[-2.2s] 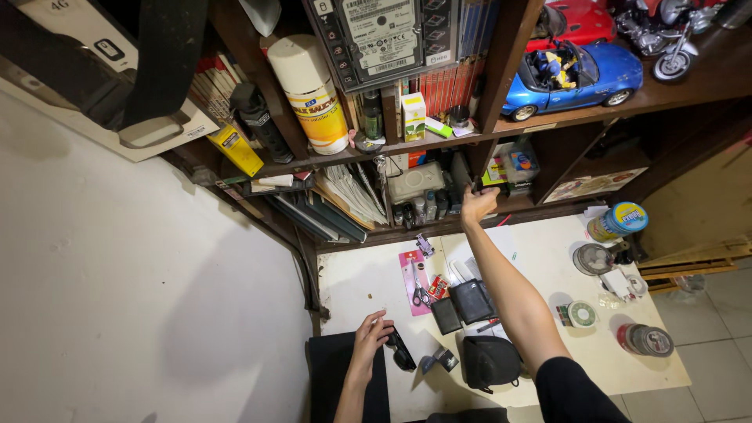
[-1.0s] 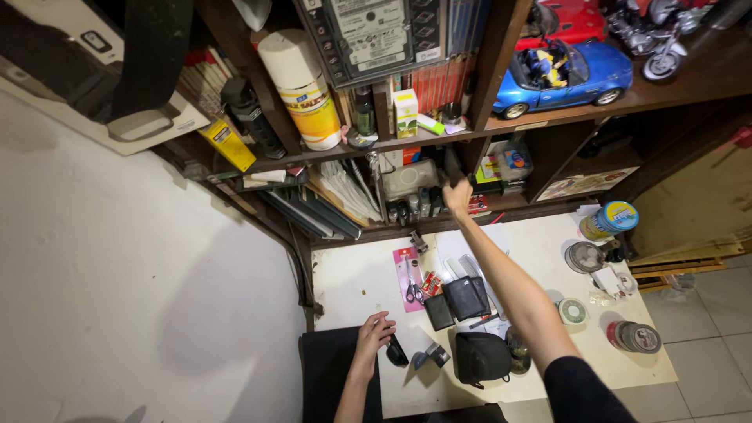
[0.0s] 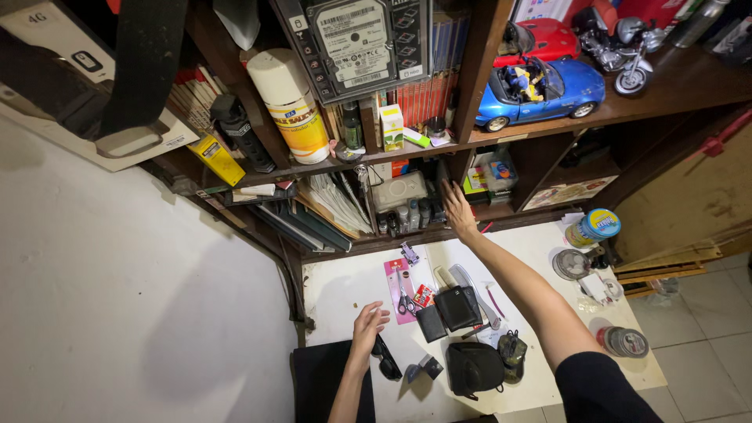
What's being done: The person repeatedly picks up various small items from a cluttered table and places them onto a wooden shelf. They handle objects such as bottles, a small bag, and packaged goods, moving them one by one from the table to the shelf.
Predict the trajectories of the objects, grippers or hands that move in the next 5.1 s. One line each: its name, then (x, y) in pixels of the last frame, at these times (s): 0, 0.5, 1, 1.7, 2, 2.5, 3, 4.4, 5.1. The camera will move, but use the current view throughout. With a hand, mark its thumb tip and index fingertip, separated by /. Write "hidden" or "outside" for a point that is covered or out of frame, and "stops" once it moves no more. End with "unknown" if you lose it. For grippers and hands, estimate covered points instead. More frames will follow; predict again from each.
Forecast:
stack of black wallets: (457, 308) (457, 308) (457, 308) (457, 308) (457, 308) (459, 304) (492, 304) (451, 302) (471, 306)
small black wallet: (431, 323) (431, 323) (431, 323) (431, 323) (431, 323) (431, 323) (431, 323) (422, 305) hidden
left hand: (378, 311)/(383, 304) (388, 310)/(392, 303) (396, 311)/(399, 305) (407, 337)/(409, 332) (416, 349)/(416, 342) (397, 386)/(395, 378) (429, 324)/(418, 319) (422, 300)/(413, 291) (471, 301)/(449, 275)
right hand: (450, 216)/(443, 192) (448, 223)/(442, 202) (446, 226)/(442, 209) (517, 352)/(520, 344) (502, 331)/(508, 315) (457, 314)/(487, 298) (497, 307)/(511, 296) (463, 308)/(470, 281) (485, 306)/(481, 290)

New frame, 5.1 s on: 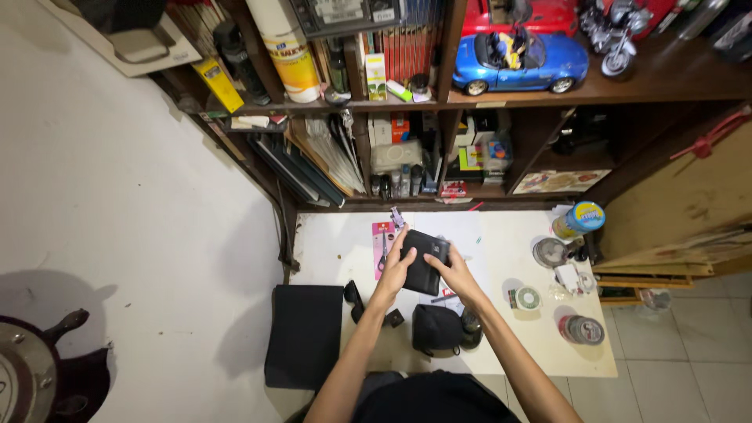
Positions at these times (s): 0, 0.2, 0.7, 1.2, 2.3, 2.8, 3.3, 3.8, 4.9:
stack of black wallets: (424, 260) (439, 235) (397, 178) (417, 104) hidden hidden hidden hidden hidden
scissors in pink packaging: (382, 248) (382, 248) (382, 248) (382, 248) (382, 248) (382, 248) (382, 248) (382, 248) (364, 227)
left hand: (416, 247)/(403, 223) (418, 242)/(404, 223) (385, 175)/(368, 167) (386, 159)/(376, 152) (388, 170)/(381, 160) (409, 249)/(404, 228) (351, 306)/(348, 298) (317, 304)/(316, 297) (323, 264)/(324, 258)
right hand: (428, 254)/(431, 243) (448, 233)/(454, 225) (404, 181)/(412, 176) (408, 107)/(427, 107) (393, 145)/(405, 125) (417, 274)/(410, 261) (436, 291)/(442, 278) (385, 259)/(393, 247) (362, 235)/(370, 225)

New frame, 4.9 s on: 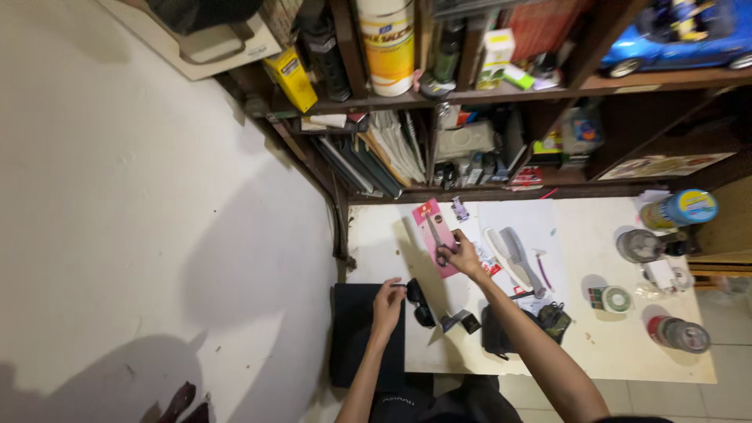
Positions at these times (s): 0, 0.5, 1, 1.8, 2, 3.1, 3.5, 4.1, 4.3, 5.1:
scissors in pink packaging: (437, 237) (593, 226) outside outside outside hidden hidden hidden hidden hidden
black sunglasses: (419, 302) (419, 302) (419, 302) (419, 302) (419, 302) (419, 302) (416, 306) (412, 290) (433, 257) (602, 228)
left hand: (403, 287)/(401, 278) (553, 257)/(552, 242) (722, 60)/(712, 51) outside outside (452, 306)/(441, 296) (423, 313)/(405, 310) (417, 290)/(411, 292) (436, 264)/(432, 257) (611, 253)/(603, 226)
right hand: (439, 250)/(447, 237) (584, 241)/(582, 230) outside outside outside (519, 316)/(510, 303) (519, 319)/(515, 307) (522, 321)/(520, 308) (512, 303)/(508, 286) (607, 254)/(610, 226)

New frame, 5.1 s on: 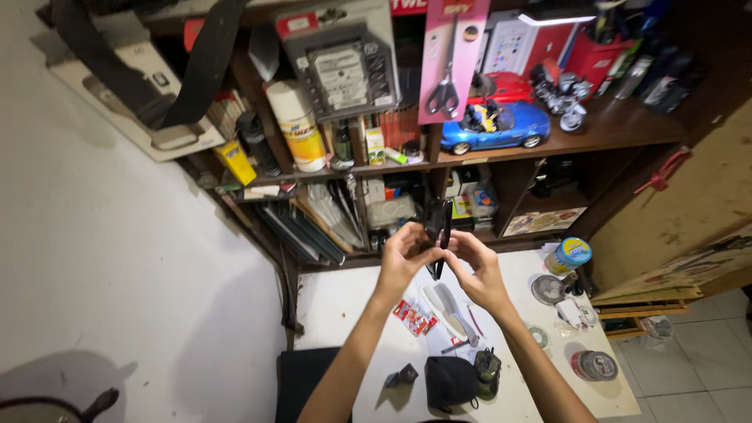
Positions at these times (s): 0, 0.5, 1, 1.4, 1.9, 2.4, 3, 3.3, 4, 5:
black sunglasses: (439, 237) (445, 244) (417, 237) (435, 169) (451, 46) (453, 39) (448, 38) (443, 66) stops
left hand: (441, 250)/(437, 234) (442, 239)/(448, 232) (413, 243)/(418, 232) (425, 185)/(435, 154) (451, 51)/(439, 1) (451, 44)/(450, 0) (451, 42)/outside (416, 93)/(406, 65) (400, 324)/(389, 312) (407, 361)/(401, 346)
right hand: (445, 254)/(444, 236) (444, 251)/(436, 248) (427, 264)/(424, 231) (437, 205)/(437, 170) (466, 48)/(461, 42) (462, 49)/(463, 36) (468, 53)/(473, 35) (482, 97)/(484, 81) (434, 335)/(429, 325) (460, 353)/(460, 342)

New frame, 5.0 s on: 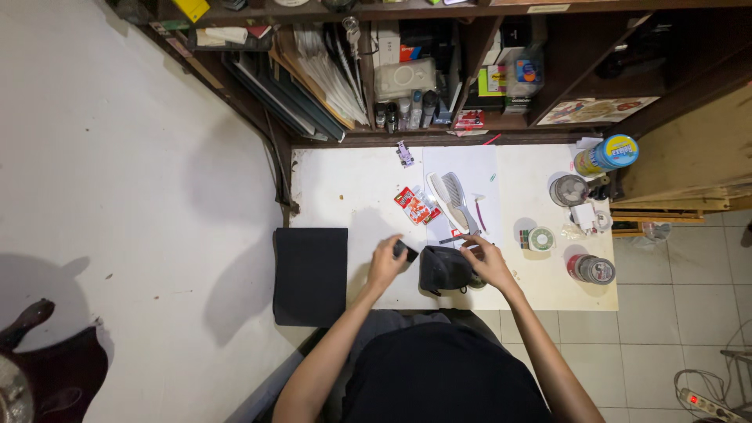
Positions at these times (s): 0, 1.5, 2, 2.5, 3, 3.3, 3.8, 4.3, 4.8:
tall black box: (405, 250) (563, 226) (730, 171) outside outside outside outside outside outside
left hand: (405, 251)/(400, 235) (524, 252)/(521, 224) (645, 208)/(651, 166) outside outside outside outside outside outside
right hand: (463, 249)/(464, 238) (557, 229)/(570, 193) (648, 201)/(669, 175) outside outside outside outside outside outside

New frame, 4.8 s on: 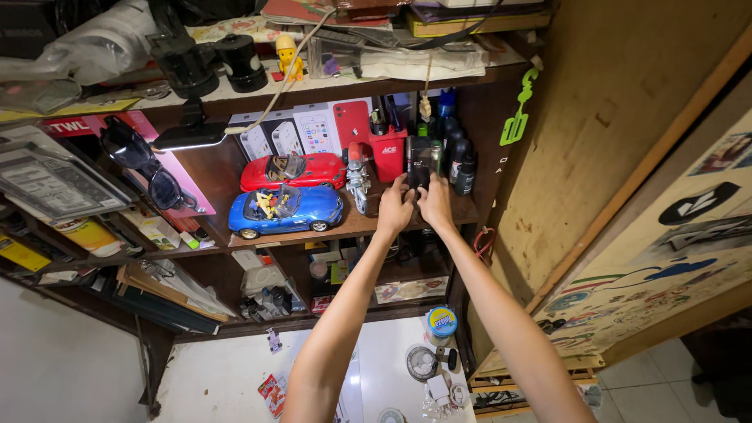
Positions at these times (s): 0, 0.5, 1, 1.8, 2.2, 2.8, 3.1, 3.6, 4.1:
blue face wash tube: outside outside outside outside outside outside (269, 422) (359, 337) (457, 234)
left hand: (411, 192)/(405, 173) (414, 186)/(411, 170) (411, 188)/(407, 172) (398, 386)/(383, 341) outside outside outside (307, 350)/(303, 355) (442, 270)/(438, 244)
right hand: (423, 190)/(429, 174) (428, 185)/(432, 172) (424, 185)/(431, 171) (378, 356)/(370, 342) outside outside outside (309, 379)/(322, 359) (446, 260)/(450, 243)

